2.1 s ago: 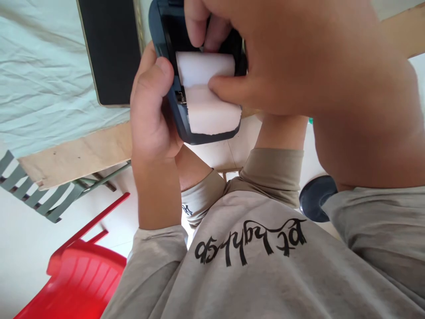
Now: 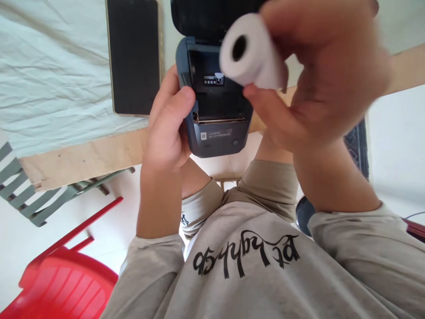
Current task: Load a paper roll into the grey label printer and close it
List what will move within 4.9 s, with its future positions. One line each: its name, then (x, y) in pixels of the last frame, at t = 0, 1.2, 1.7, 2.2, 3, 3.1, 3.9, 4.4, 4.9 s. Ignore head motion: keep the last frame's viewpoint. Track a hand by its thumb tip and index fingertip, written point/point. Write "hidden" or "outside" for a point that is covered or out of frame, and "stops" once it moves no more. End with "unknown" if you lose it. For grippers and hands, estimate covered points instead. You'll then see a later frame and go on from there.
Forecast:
grey label printer: (214, 96) (213, 91) (215, 88) (218, 89) (216, 88) (218, 88) (212, 84) stops
thick white paper roll with narrow core: hidden (219, 96) hidden hidden hidden hidden (217, 90) (308, 56) (270, 53)
left hand: (185, 85)/(203, 66) (209, 151)/(179, 38) (201, 97)/(197, 60) (190, 88)/(199, 55) (178, 77)/(196, 73) (169, 66)/(199, 69) (192, 83)/(196, 53) (190, 84)/(196, 54) (188, 85)/(196, 56)

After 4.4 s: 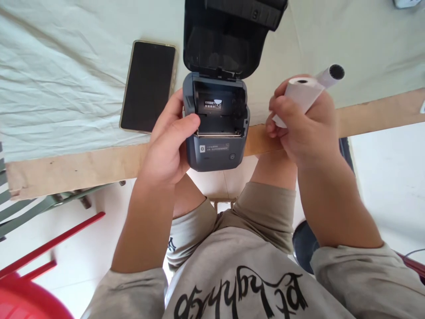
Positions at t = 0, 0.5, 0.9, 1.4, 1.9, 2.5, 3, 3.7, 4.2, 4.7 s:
grey label printer: (216, 115) (218, 113) (215, 113) (216, 114) (217, 116) (216, 115) (219, 114) (220, 118) (224, 121) (221, 127)
thin white paper roll with wide black core: (329, 77) (329, 77) (329, 77) (345, 88) (256, 104) (221, 122) (224, 125) hidden hidden hidden
thick white paper roll with narrow core: (297, 99) (266, 93) (268, 92) (268, 92) (268, 92) (268, 92) (268, 92) (268, 92) (268, 92) hidden
left hand: (197, 112)/(205, 90) (195, 113)/(205, 91) (196, 114)/(204, 91) (197, 114)/(205, 90) (197, 114)/(205, 93) (205, 127)/(204, 87) (216, 149)/(199, 78) (212, 131)/(210, 97) (215, 143)/(216, 98) (216, 147)/(216, 96)
right hand: (273, 99)/(270, 94) (249, 109)/(257, 77) (307, 92)/(323, 52) (349, 93)/(360, 59) (253, 134)/(258, 68) (235, 142)/(230, 129) unknown

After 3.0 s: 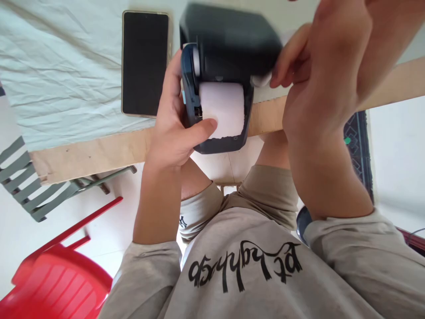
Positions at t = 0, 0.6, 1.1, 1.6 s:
grey label printer: (218, 89) (218, 93) (222, 96) (220, 104)
left hand: (216, 127)/(194, 48) (210, 106)/(207, 69) (214, 120)/(213, 70) (215, 123)/(213, 68)

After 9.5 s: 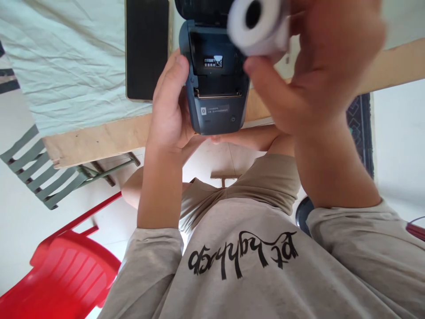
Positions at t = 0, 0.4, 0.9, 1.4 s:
thick white paper roll with narrow core: (258, 25) (214, 66) (218, 81) hidden
left hand: (185, 48)/(202, 61) (181, 49)/(207, 59) (221, 89)/(205, 38) unknown
right hand: (265, 48)/outside (223, 74)/(218, 66) (235, 110)/(229, 100) (281, 3)/outside

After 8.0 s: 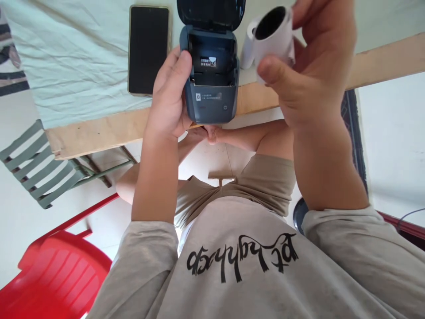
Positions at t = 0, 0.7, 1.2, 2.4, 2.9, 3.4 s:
grey label printer: (210, 71) (211, 78) (211, 77) (214, 74) (215, 76) (213, 80)
thin white paper roll with wide black core: (274, 43) (216, 61) (214, 42) (218, 79) hidden hidden
left hand: (190, 49)/(206, 49) (190, 50)/(205, 53) (190, 52)/(211, 50) (214, 93)/(209, 32) (211, 83)/(202, 40) (209, 91)/(200, 36)
right hand: (268, 66)/(290, 29) (229, 79)/(210, 55) (229, 65)/(223, 42) unknown

